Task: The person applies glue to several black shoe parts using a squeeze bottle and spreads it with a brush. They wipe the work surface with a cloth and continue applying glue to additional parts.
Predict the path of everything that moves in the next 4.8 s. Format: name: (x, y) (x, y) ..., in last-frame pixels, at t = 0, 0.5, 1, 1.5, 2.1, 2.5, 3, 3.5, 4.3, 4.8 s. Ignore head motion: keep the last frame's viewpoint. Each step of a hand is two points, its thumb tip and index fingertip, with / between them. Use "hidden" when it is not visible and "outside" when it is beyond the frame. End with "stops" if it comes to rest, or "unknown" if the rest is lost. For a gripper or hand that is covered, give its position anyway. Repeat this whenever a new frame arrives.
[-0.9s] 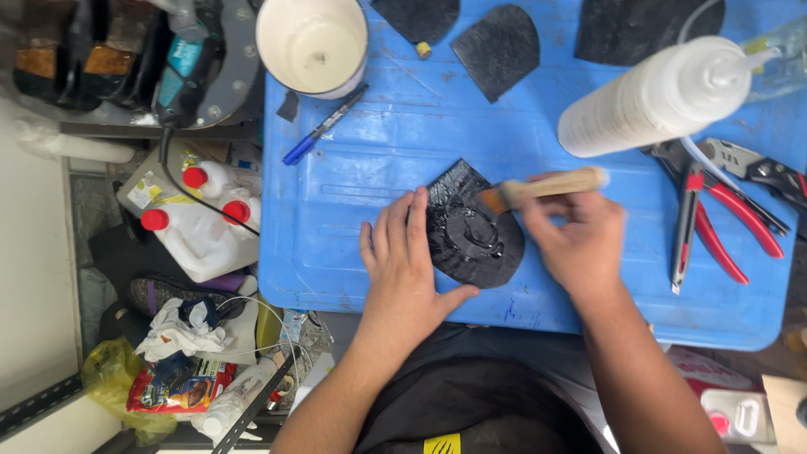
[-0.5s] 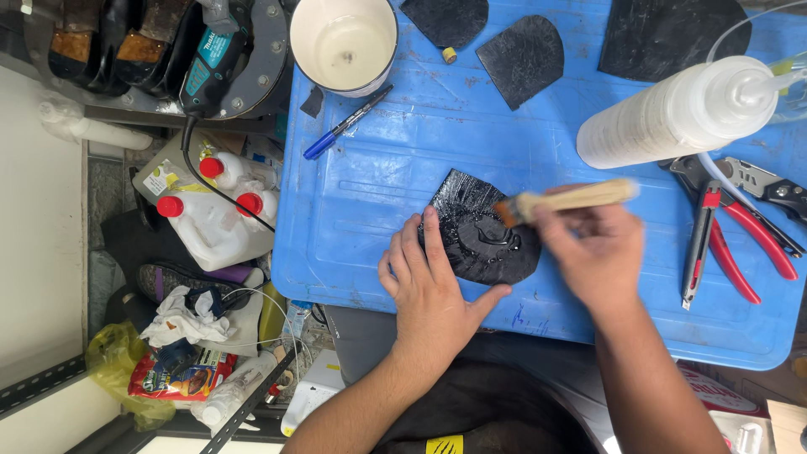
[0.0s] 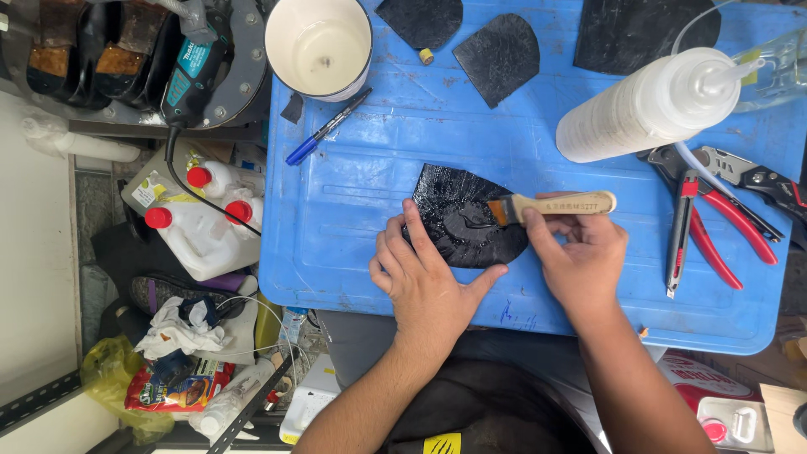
black rubber sole piece: (469, 217) (473, 220) (475, 219) (472, 223) (462, 226) (449, 234) (466, 226) (475, 226) (487, 223) (493, 220)
wooden-handled brush: (552, 206) (594, 205) (589, 215) (557, 219) (584, 218) (581, 220) (562, 198) (512, 213) (596, 220) (623, 223)
left hand: (502, 271)/(404, 208) (449, 285)/(455, 153) (455, 273)/(458, 155) (487, 270)/(433, 187) (493, 265)/(420, 194) (495, 289)/(386, 221) (480, 327)/(395, 249) (470, 300)/(470, 166) (485, 290)/(466, 171) (508, 277)/(460, 174)
right hand: (533, 211)/(544, 196) (567, 208)/(592, 187) (558, 206)/(585, 193) (533, 214)/(560, 204) (550, 204)/(578, 200) (558, 214)/(585, 206) (548, 194)/(558, 189) (490, 217)/(497, 206) (565, 212)/(582, 207) (591, 209)/(607, 209)

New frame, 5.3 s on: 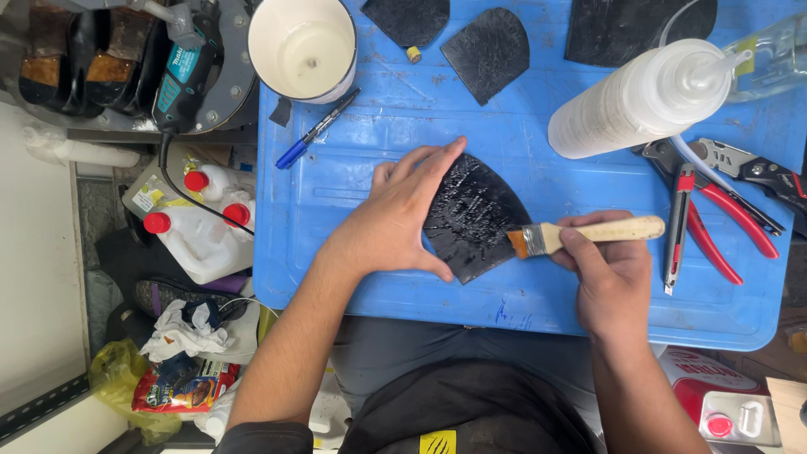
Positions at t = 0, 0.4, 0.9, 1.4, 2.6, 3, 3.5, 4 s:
black rubber sole piece: (475, 218) (460, 216) (457, 221) (456, 219) (464, 217) (468, 215) (463, 221) (467, 222)
wooden-handled brush: (585, 235) (491, 211) (507, 164) (521, 147) (598, 204) (582, 224) (605, 257) (603, 255)
left hand: (450, 285)/(456, 137) (429, 267)/(429, 128) (427, 266)/(428, 127) (432, 264)/(425, 127) (429, 259)/(429, 145) (429, 258)/(428, 147) (372, 227)/(369, 167) (408, 202)/(408, 190)
right hand: (572, 232)/(581, 222) (478, 229)/(483, 214) (482, 165)/(490, 155) (497, 147)/(509, 139) (572, 203)/(594, 193) (565, 222)/(581, 213) (607, 216)/(586, 252) (600, 215)/(583, 251)

